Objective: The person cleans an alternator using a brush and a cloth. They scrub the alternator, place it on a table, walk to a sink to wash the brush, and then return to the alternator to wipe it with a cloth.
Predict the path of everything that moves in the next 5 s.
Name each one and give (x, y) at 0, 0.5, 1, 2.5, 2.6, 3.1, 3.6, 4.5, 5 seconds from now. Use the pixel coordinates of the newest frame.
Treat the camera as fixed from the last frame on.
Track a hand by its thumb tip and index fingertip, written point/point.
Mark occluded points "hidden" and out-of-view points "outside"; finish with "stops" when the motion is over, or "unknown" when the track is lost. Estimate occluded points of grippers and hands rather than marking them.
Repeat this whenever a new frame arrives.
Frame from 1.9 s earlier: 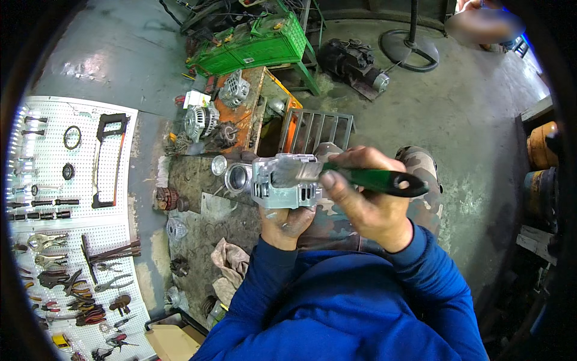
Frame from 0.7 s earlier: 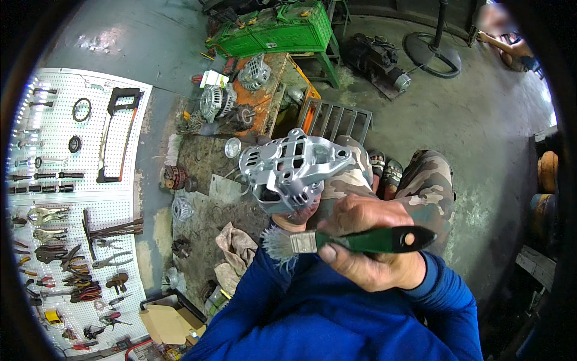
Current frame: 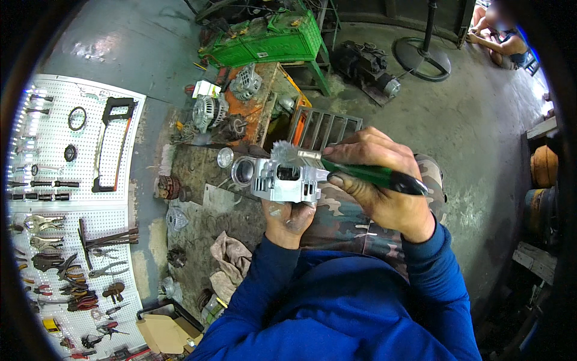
silver alternator housing: (285, 180) (299, 173) (292, 169) (264, 179) (267, 179) (273, 182) (273, 185) (275, 201) (275, 195)
green-handled paintbrush: (347, 170) (343, 161) (345, 182) (386, 175) (377, 180) (325, 244) (358, 218) (372, 187) (358, 197)
left hand: (269, 170)/(286, 161) (286, 164)/(298, 159) (281, 163)/(291, 158) (242, 169)/(258, 154) (243, 171)/(260, 157) (255, 176)/(274, 163) (250, 184)/(274, 165) (241, 188)/(266, 170) (244, 187)/(270, 167)
right hand: (333, 179)/(332, 153) (340, 170)/(340, 147) (343, 186)/(342, 166) (374, 182)/(376, 170) (368, 193)/(371, 174) (339, 254)/(317, 239) (356, 227)/(343, 199) (342, 184)/(351, 170) (337, 194)/(348, 178)

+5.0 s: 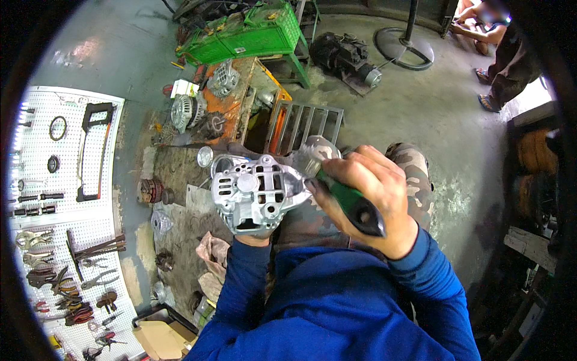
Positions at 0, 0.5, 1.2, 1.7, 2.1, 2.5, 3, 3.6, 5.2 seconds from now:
silver alternator housing: (254, 193) (258, 196) (257, 195) (261, 192) (259, 193) (262, 193) (254, 206) stops
green-handled paintbrush: (338, 191) (322, 172) (324, 197) (334, 185) (347, 201) (328, 185) (377, 192) (353, 196) (363, 171)
left hand: (222, 186)/(247, 164) (227, 178)/(248, 160) (236, 182)/(263, 162) (292, 191)/(274, 164) (230, 188)/(258, 165) (286, 194)/(280, 165) (225, 188)/(257, 171) (220, 183)/(250, 171) (236, 190)/(253, 174)
right hand: (315, 190)/(326, 172) (303, 187)/(323, 167) (311, 202)/(317, 184) (325, 198)/(327, 175) (324, 194)/(329, 176) (324, 197)/(331, 177) (343, 190)/(362, 180) (338, 214)/(344, 208) (343, 175)/(351, 169)

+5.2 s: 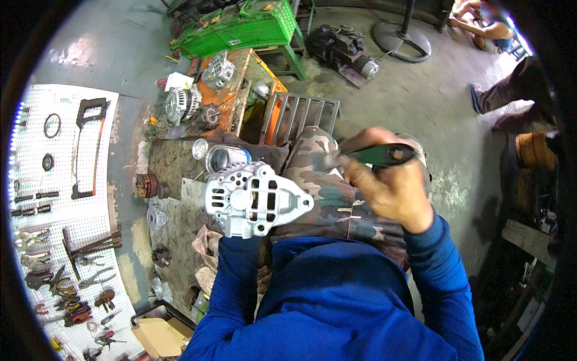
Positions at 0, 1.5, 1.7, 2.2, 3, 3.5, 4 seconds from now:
green-handled paintbrush: (362, 157) (336, 218) (342, 183) (337, 203) (331, 177) (373, 154) (343, 165)
left hand: (231, 181)/(249, 165) (239, 182)/(259, 173) (273, 196)/(270, 188) (238, 180)/(254, 171) (232, 174)/(251, 162) (228, 179)/(245, 169) (270, 194)/(265, 185)
right hand: (342, 162)/(350, 156) (318, 226)/(325, 212) (333, 180)/(336, 191) (326, 204)/(334, 188) (331, 191)/(335, 170) (341, 165)/(350, 170) (319, 178)/(328, 167)

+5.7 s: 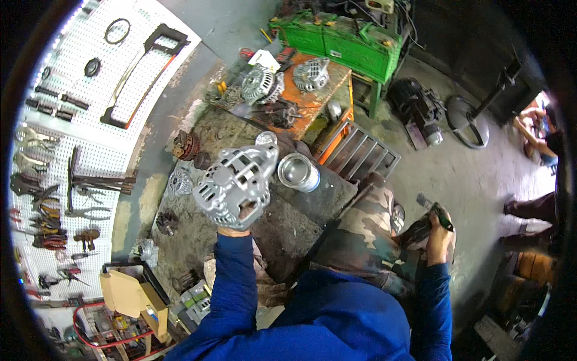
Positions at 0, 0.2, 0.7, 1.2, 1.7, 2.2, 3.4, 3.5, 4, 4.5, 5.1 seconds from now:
silver alternator housing: (234, 185) (223, 173) (210, 191) (200, 133) (196, 118) (205, 117) (211, 120) stops
green-handled paintbrush: (435, 211) (436, 208) (439, 206) (437, 208) (431, 209) (429, 209) (435, 196) (431, 195) (429, 196) (432, 200) (433, 198)
round metal can lid: (266, 141) (266, 141) (266, 141) (266, 141) (266, 141) (266, 141) (266, 141) (266, 141) (260, 136) (257, 128) (290, 165)
left hand: (213, 181)/(233, 162) (202, 179)/(214, 162) (199, 193)/(204, 180) (192, 139)/(195, 129) (189, 125)/(192, 115) (197, 125)/(198, 116) (246, 185)/(233, 170) (258, 158)/(241, 140) (268, 140)/(255, 126) (260, 125)/(251, 120) (295, 181)/(282, 168)
right hand: (435, 212)/(436, 204) (432, 213)/(432, 208) (437, 211)/(440, 203) (440, 210)/(438, 205) (432, 216)/(434, 204) (431, 216)/(430, 202) (432, 193)/(436, 188) (427, 197)/(433, 190) (427, 192)/(429, 192) (433, 190)/(433, 193) (437, 188)/(433, 193)

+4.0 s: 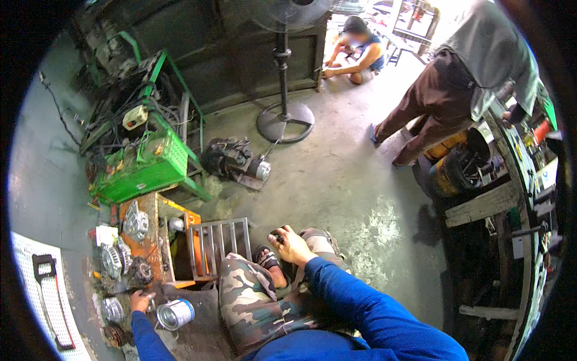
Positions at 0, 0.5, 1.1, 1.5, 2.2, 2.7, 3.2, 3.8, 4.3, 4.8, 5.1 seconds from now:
green-handled paintbrush: (278, 237) (287, 233) (286, 233) (284, 234) (285, 233) (285, 236) (324, 208) (390, 249) (428, 232) (459, 221) (468, 214)
round metal can lid: (147, 296) (135, 302) (167, 316) (170, 314) (170, 314) (170, 314) (170, 314) hidden hidden hidden hidden
left hand: (154, 295)/(140, 290) (134, 298)/(128, 296) (180, 321)/(166, 319) (156, 317)/(136, 312) (110, 289)/(93, 280) (159, 298)/(152, 295) (175, 293)/(160, 287) (201, 215)/(199, 213) (268, 198)/(262, 203) (308, 218)/(297, 222) (349, 214)/(335, 220)
right hand: (271, 239)/(277, 233) (279, 228)/(285, 226) (278, 225)/(283, 228) (277, 225)/(281, 231) (279, 227)/(281, 231) (276, 234)/(281, 235) (319, 198)/(322, 208) (387, 242)/(386, 249) (427, 226)/(423, 235) (461, 213)/(457, 216) (468, 206)/(465, 212)

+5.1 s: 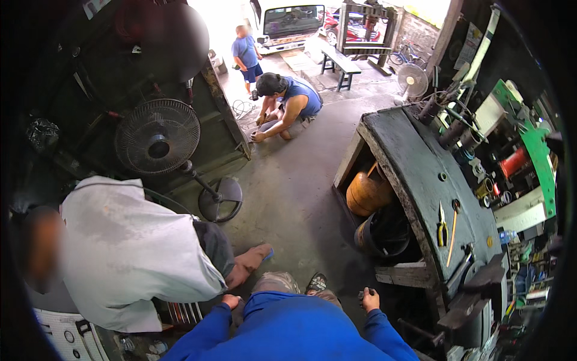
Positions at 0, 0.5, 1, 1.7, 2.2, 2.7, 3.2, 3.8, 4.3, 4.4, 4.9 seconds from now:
green-handled paintbrush: (365, 293) (350, 231) (332, 161) (348, 129) (376, 126) (387, 101) (387, 80) (358, 60) (336, 59) (333, 57) (313, 60)
left hand: (240, 299)/(235, 300) (258, 270)/(252, 274) (261, 178)/(258, 180) (264, 162)/(260, 168) (309, 95)/(306, 98) (335, 70)/(331, 72) (328, 67)/(325, 70) (320, 71)/(320, 74) (296, 77)/(296, 79) (290, 70)/(290, 72) (286, 84)/(285, 87)
right hand: (365, 287)/(365, 290) (347, 227)/(347, 230) (329, 157)/(330, 161) (344, 124)/(345, 130) (375, 121)/(374, 126) (385, 97)/(385, 102) (384, 77)/(385, 81) (355, 58)/(356, 61) (335, 57)/(336, 59) (331, 56)/(333, 58) (312, 60)/(312, 61)

